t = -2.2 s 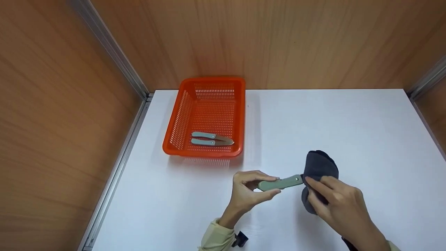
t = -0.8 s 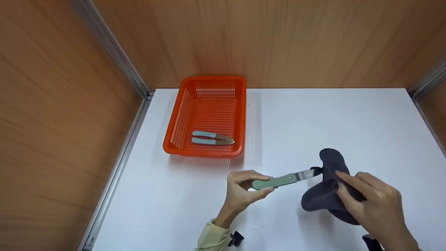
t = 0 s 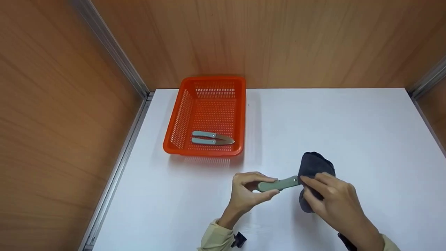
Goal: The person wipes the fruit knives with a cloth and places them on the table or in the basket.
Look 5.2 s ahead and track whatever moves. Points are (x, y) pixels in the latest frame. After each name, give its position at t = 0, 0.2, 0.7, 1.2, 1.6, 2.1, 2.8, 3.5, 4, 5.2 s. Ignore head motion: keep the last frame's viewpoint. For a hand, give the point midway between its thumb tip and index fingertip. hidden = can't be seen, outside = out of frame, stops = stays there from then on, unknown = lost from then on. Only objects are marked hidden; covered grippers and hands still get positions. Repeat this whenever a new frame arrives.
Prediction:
green-handled fruit knife: (291, 182) (290, 182) (290, 182) (287, 181) (285, 179) (288, 181) (290, 183) (283, 180) (280, 181) (283, 172)
dark gray cloth: (316, 174) (315, 174) (317, 179) (319, 190) (327, 189) (323, 187) (315, 176) (318, 195) (323, 199) (333, 191)
left hand: (273, 186) (272, 186) (270, 186) (267, 185) (265, 183) (270, 184) (271, 186) (262, 182) (259, 176) (261, 175)
right hand: (302, 184) (301, 184) (308, 183) (318, 180) (330, 179) (327, 180) (301, 187) (318, 183) (322, 187) (339, 182)

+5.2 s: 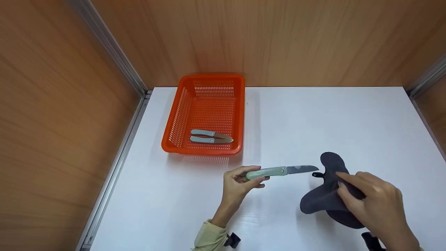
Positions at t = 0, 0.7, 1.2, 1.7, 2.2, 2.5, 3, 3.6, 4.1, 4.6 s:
green-handled fruit knife: (282, 171) (289, 179) (288, 179) (286, 180) (283, 179) (282, 177) (285, 176) (285, 175) (285, 175) (281, 174)
dark gray cloth: (332, 190) (312, 177) (315, 175) (315, 187) (320, 194) (326, 189) (316, 184) (309, 171) (309, 173) (310, 187)
left hand: (260, 174) (267, 182) (266, 184) (265, 185) (261, 182) (260, 181) (264, 181) (265, 181) (264, 181) (260, 180)
right hand: (338, 181) (299, 183) (298, 184) (308, 181) (319, 179) (329, 176) (319, 175) (294, 180) (298, 179) (307, 177)

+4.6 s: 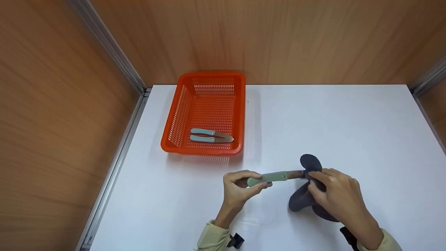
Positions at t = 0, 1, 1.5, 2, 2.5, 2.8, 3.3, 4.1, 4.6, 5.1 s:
dark gray cloth: (311, 188) (322, 187) (314, 185) (311, 173) (311, 177) (312, 188) (318, 192) (324, 188) (311, 176) (313, 175)
right hand: (309, 179) (326, 177) (315, 178) (296, 179) (301, 181) (308, 181) (318, 179) (330, 180) (301, 182) (297, 183)

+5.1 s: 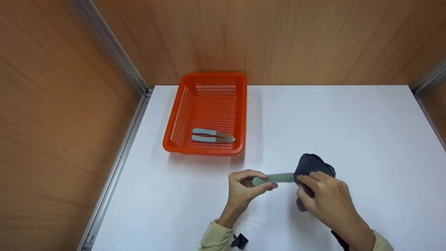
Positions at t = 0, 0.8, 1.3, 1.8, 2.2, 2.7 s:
green-handled fruit knife: (288, 178) (281, 174) (274, 167) (259, 149) (241, 125) (229, 117)
dark gray cloth: (314, 175) (312, 187) (314, 186) (318, 180) (318, 171) (337, 166)
left hand: (267, 182) (258, 177) (249, 167) (235, 149) (220, 130) (206, 115)
right hand: (297, 183) (310, 176) (316, 173) (321, 166) (326, 156) (349, 152)

